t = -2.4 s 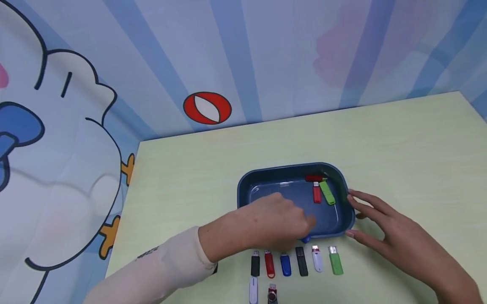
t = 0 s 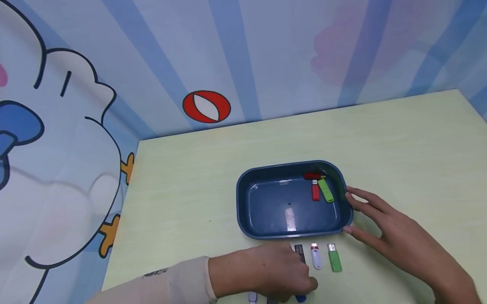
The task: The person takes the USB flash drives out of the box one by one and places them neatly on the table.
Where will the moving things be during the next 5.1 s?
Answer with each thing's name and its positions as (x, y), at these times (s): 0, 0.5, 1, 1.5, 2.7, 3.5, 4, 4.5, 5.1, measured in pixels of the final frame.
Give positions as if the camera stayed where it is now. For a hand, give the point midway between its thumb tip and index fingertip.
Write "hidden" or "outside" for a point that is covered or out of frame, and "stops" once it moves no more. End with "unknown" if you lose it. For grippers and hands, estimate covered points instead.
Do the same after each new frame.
blue USB flash drive: (301, 297) hidden hidden hidden hidden (290, 295) stops
left hand: (296, 286) (295, 299) outside unknown

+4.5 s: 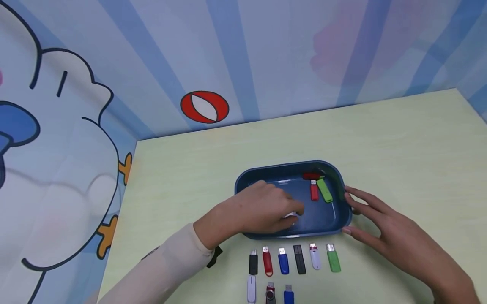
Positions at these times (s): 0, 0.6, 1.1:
left hand: (294, 214) (298, 193) (301, 182)

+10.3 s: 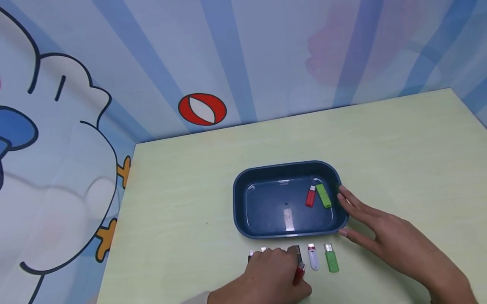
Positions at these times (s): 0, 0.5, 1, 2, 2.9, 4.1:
dark red USB flash drive: (299, 274) (302, 285) hidden hidden (307, 297) (305, 297)
left hand: (298, 271) (298, 288) (302, 292) unknown

